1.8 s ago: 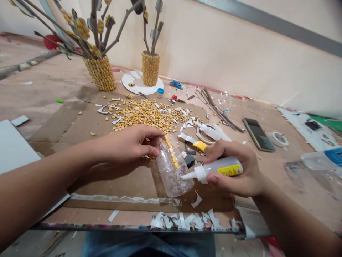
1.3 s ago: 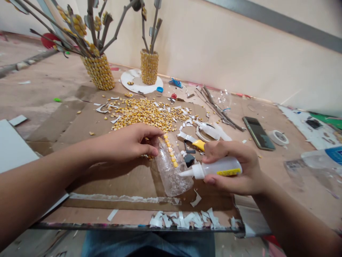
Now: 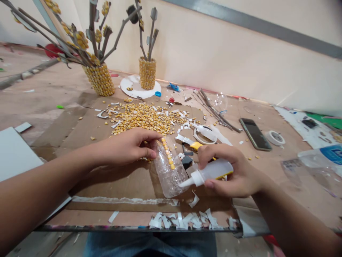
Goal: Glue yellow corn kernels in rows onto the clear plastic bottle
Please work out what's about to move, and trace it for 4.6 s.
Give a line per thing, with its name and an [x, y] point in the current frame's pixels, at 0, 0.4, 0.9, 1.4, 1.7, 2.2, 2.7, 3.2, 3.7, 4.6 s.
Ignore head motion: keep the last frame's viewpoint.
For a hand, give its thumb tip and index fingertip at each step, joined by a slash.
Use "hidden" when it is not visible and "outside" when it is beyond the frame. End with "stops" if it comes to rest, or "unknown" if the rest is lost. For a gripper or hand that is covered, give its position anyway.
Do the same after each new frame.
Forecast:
white glue bottle with yellow label: [211, 172] [205, 165] [207, 165] [210, 172] [208, 171] [211, 169] [220, 118] [225, 115] [228, 121] [235, 118]
clear plastic bottle with a row of kernels: [170, 168] [171, 168] [171, 168] [170, 168] [170, 168] [171, 167] [176, 172] stops
left hand: [157, 156]/[157, 154] [157, 156]/[157, 154] [158, 156]/[156, 155] [158, 155]/[158, 154] [157, 156]/[158, 154] [157, 155]/[156, 155] [153, 134]/[162, 127] [151, 131]/[156, 130] [150, 132]/[155, 132] [154, 128]/[156, 128]
right hand: [201, 185]/[203, 172] [195, 174]/[197, 163] [197, 175]/[199, 164] [201, 184]/[206, 174] [199, 178]/[202, 175] [201, 174]/[205, 173] [215, 122]/[216, 117] [217, 119]/[223, 118] [218, 128]/[225, 127] [199, 149]/[201, 150]

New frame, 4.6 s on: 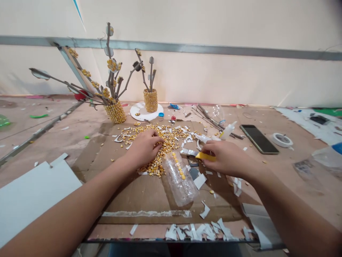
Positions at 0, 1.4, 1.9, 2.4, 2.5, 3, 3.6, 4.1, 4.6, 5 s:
yellow utility knife: [203, 156] [211, 132] [207, 161] [207, 160] [207, 160] [200, 160] [199, 162] [199, 164] [213, 170] [212, 148]
yellow corn kernel: hidden [169, 142] [175, 150] [182, 159] [182, 158] [177, 158] [181, 161] [182, 166] [183, 171] [183, 170]
left hand: [162, 145]/[164, 145] [174, 142]/[171, 141] [186, 166]/[172, 152] [185, 159]/[186, 160] [184, 159]/[186, 159] [184, 155]/[178, 162] [190, 161]/[180, 168] [189, 168]/[181, 177] [190, 177]/[183, 178] [185, 171]/[183, 177]
right hand: [205, 159]/[207, 160] [201, 136]/[201, 143] [184, 162]/[181, 168] [188, 162]/[184, 160] [186, 160]/[183, 160] [188, 177]/[198, 167] [184, 173]/[198, 170] [185, 170]/[198, 169] [189, 175]/[186, 169] [195, 150]/[203, 157]

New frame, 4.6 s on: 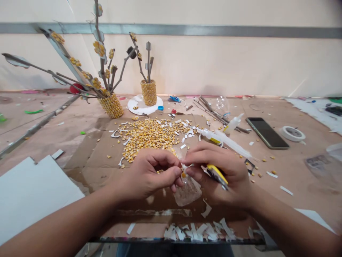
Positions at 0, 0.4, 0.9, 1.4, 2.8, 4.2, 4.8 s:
clear plastic bottle with a row of kernels: [186, 188] [186, 188] [186, 188] [182, 177] [180, 176] [182, 174] [182, 174]
yellow utility knife: [216, 173] [213, 144] [215, 185] [212, 164] [206, 186] [206, 145] [207, 144]
yellow corn kernel: [181, 169] [182, 168] [184, 168] hidden [187, 181] [182, 180] [182, 180]
left hand: [189, 177]/[181, 178] [183, 170]/[181, 176] [190, 170]/[185, 175] [173, 158]/[171, 149] [175, 162]/[174, 153] [158, 164]/[157, 169] [161, 167]/[161, 173]
right hand: [188, 174]/[184, 169] [195, 146]/[204, 154] [189, 177]/[186, 174] [198, 177]/[200, 182] [203, 184]/[193, 187] [191, 151]/[197, 157] [193, 149]/[200, 156]

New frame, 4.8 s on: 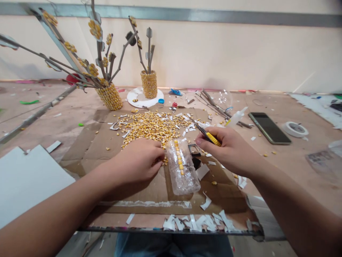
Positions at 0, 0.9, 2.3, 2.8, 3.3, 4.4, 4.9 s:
yellow utility knife: [209, 136] [212, 144] [201, 160] [200, 160] [198, 160] [204, 166] [205, 163]
yellow corn kernel: hidden [173, 144] [179, 151] [178, 152] hidden [190, 178] [193, 180]
left hand: [161, 160]/[160, 166] [170, 145]/[172, 145] [185, 153]/[178, 158] [187, 153]/[179, 160] [183, 158]/[175, 166] [172, 156]/[177, 142] [175, 156]/[183, 140]
right hand: [194, 142]/[200, 149] [194, 147]/[197, 150] [184, 169]/[203, 166] [183, 170]/[200, 165] [184, 156]/[201, 159] [194, 176]/[199, 183] [194, 181]/[198, 183]

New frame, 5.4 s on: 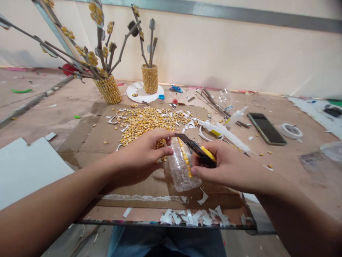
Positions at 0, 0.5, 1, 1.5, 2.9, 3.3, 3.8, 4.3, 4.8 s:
yellow utility knife: [204, 154] [205, 143] [207, 133] [214, 128] [224, 123] [230, 120] [203, 150] [200, 151] [198, 153]
yellow corn kernel: hidden hidden hidden hidden [164, 132] [170, 135] [175, 139] [178, 142] [177, 145]
left hand: [175, 151]/[184, 141] [174, 150]/[182, 138] [168, 137]/[172, 123] [150, 136]/[152, 138] [168, 135]/[162, 133] [180, 136]/[169, 136] [178, 138]/[175, 142] [182, 142]/[176, 149] [186, 144]/[175, 152]
right hand: [192, 174]/[198, 175] [191, 160]/[194, 165] [191, 144]/[196, 144] [193, 135]/[209, 150] [197, 132]/[217, 143] [201, 128]/[217, 136] [190, 156]/[196, 155] [187, 155]/[194, 154] [184, 159]/[194, 156]

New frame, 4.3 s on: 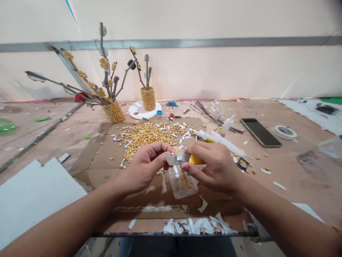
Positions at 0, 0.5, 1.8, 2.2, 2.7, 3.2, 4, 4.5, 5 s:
yellow utility knife: [192, 159] [191, 161] [201, 161] [200, 172] [198, 166] [197, 169] [204, 139] [204, 140] [209, 135]
yellow corn kernel: [172, 153] [171, 156] hidden hidden [190, 185] stops
left hand: [175, 153]/[172, 159] [177, 155]/[171, 162] [173, 158]/[173, 164] [175, 171]/[175, 147] [177, 174]/[176, 146] [178, 174]/[176, 146] [146, 145]/[145, 145] [147, 149]/[146, 152] [144, 149]/[143, 152]
right hand: [180, 164]/[189, 163] [178, 168]/[189, 164] [188, 169]/[193, 175] [195, 184]/[204, 186] [194, 183]/[198, 181] [191, 184]/[188, 181] [188, 147]/[199, 153] [188, 142]/[206, 152] [192, 143]/[206, 148]

